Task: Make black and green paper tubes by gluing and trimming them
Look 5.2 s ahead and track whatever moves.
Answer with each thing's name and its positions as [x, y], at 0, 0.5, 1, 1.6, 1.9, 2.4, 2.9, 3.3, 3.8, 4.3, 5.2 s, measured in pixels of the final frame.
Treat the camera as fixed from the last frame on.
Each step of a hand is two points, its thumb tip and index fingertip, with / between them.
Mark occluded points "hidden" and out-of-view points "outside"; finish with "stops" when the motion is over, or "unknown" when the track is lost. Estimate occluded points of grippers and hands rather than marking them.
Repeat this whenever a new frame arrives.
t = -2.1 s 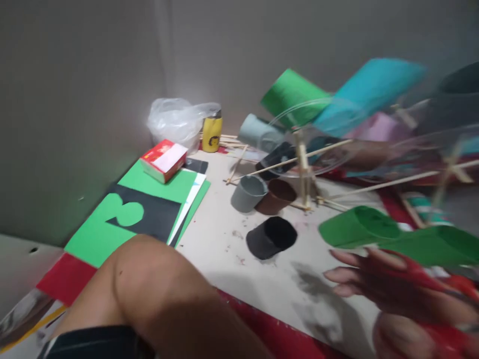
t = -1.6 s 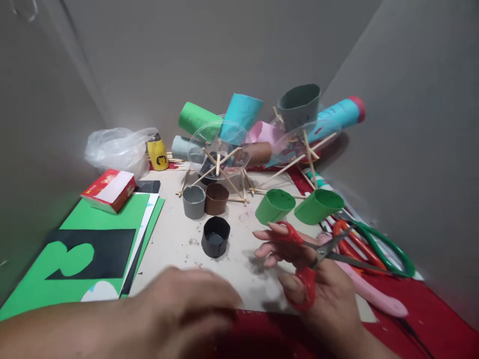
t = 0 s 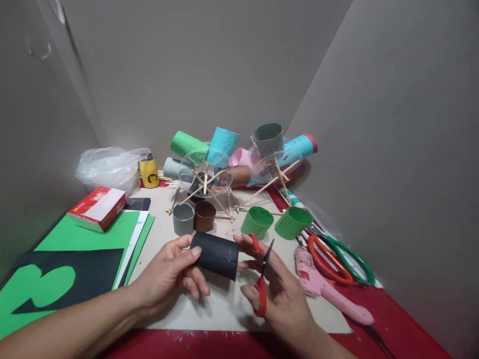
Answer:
black paper tube: [216, 255] [218, 256] [218, 264] [207, 253] [209, 251] [214, 255] [231, 251] [225, 292] [210, 308] [203, 294] [196, 298]
small red-handled scissors: [261, 271] [248, 268] [251, 256] [258, 259] [262, 266] [249, 264] [271, 244] [257, 255] [236, 262] [248, 264] [233, 286]
left hand: [205, 250]/[205, 251] [208, 252]/[208, 252] [219, 284]/[223, 287] [195, 243]/[205, 255] [196, 242]/[202, 252] [208, 256]/[212, 253] [195, 236]/[205, 243] [201, 275]/[221, 244] [212, 262]/[230, 265] [205, 255]/[214, 260] [203, 256]/[215, 269]
right hand: [238, 279]/[245, 239] [235, 275]/[243, 242] [238, 258]/[230, 243] [240, 261]/[239, 261] [237, 274]/[238, 243] [236, 271]/[243, 239] [250, 250]/[249, 229] [250, 265]/[232, 243] [227, 278]/[216, 253] [231, 272]/[237, 276] [234, 299]/[243, 303]

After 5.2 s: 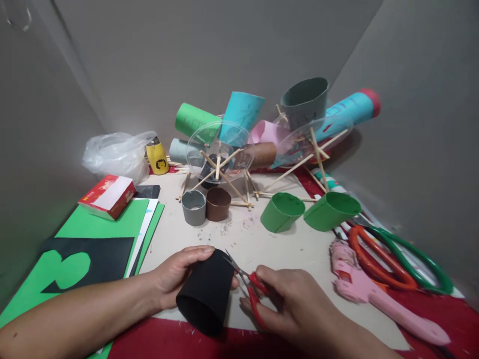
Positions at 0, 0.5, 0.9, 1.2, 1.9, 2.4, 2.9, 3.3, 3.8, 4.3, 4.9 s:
black paper tube: [207, 292] [206, 295] [205, 294] [205, 291] [206, 297] [207, 298] [206, 298] [206, 298] [207, 301] [207, 306] [208, 310]
small red-handled scissors: [249, 281] [248, 283] [249, 286] [257, 282] [250, 288] [251, 288] [252, 291] [251, 290] [256, 293] stops
left hand: [214, 251]/[228, 265] [215, 257]/[225, 261] [216, 258]/[224, 263] [215, 254]/[224, 262] [219, 259]/[226, 264] [218, 259]/[225, 264] [218, 260]/[226, 265] [217, 260]/[228, 268] [220, 262]/[228, 265] [222, 264]/[228, 269] [223, 268]/[230, 272]
right hand: [251, 296]/[261, 301] [249, 298]/[266, 305] [247, 296]/[261, 307] [252, 296]/[272, 307] [253, 304]/[265, 311] [250, 301]/[269, 312] [256, 302]/[266, 313] [257, 301]/[264, 314] [261, 300]/[268, 313] [266, 306]/[272, 318] [267, 306]/[274, 320]

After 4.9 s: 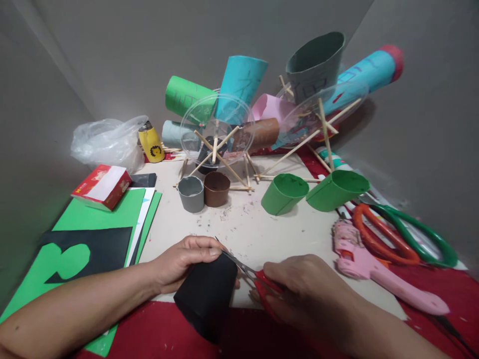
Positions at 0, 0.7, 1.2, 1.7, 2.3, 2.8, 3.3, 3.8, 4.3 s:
left hand: [221, 254]/[229, 258] [218, 245]/[231, 253] [218, 245]/[237, 266] [219, 246]/[238, 270] [221, 249]/[238, 271] [221, 248]/[237, 267] [220, 242]/[232, 259] [222, 244]/[233, 265] [221, 240]/[231, 257]

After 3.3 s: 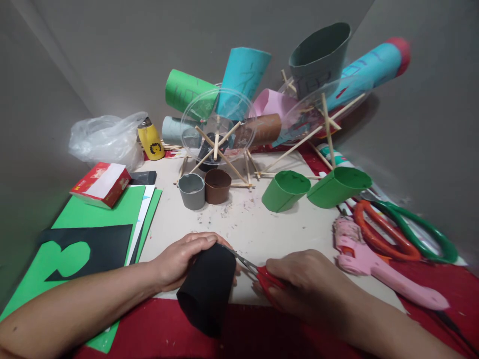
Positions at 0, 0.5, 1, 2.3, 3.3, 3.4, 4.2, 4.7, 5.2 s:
left hand: [221, 239]/[233, 256] [223, 241]/[235, 262] [222, 237]/[233, 254] [218, 229]/[235, 259] [219, 240]/[236, 248] [219, 241]/[235, 247] [220, 242]/[232, 252] [221, 245]/[233, 251] [222, 246]/[232, 254]
right hand: [273, 279]/[281, 293] [270, 282]/[281, 295] [268, 284]/[279, 297] [269, 290]/[278, 300] [266, 283]/[276, 292] [268, 284]/[275, 293] [270, 282]/[278, 295] [267, 284]/[279, 300] [271, 281]/[281, 295]

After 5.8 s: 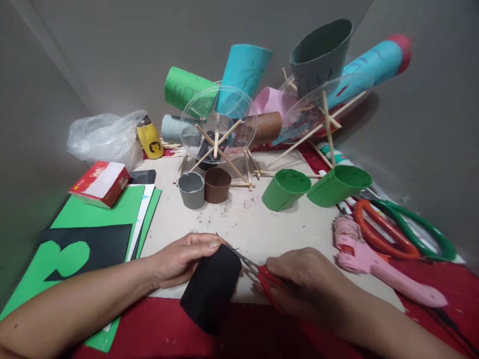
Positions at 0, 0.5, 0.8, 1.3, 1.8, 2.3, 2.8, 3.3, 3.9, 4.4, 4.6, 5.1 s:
black paper tube: [211, 288] [208, 282] [209, 280] [207, 278] [210, 282] [211, 285] [209, 285] [209, 285] [209, 286] [209, 290] stops
left hand: [222, 247]/[232, 252] [219, 238]/[234, 251] [217, 241]/[233, 247] [217, 236]/[233, 253] [220, 241]/[236, 255] [221, 242]/[237, 257] [221, 242]/[238, 260] [221, 241]/[237, 259] [222, 244]/[238, 263] [224, 246]/[236, 265] stops

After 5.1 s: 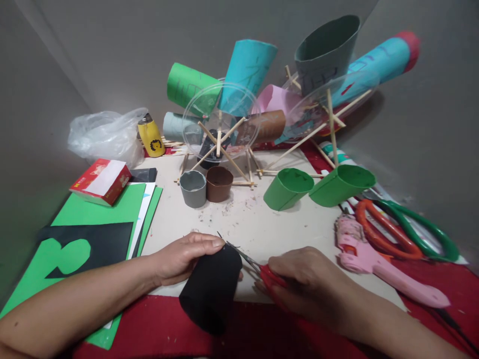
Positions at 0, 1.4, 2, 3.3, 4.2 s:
left hand: [227, 245]/[237, 267] [226, 243]/[240, 265] [226, 245]/[240, 256] stops
right hand: [269, 279]/[286, 296] [277, 293]/[279, 304] [274, 291]/[279, 302] stops

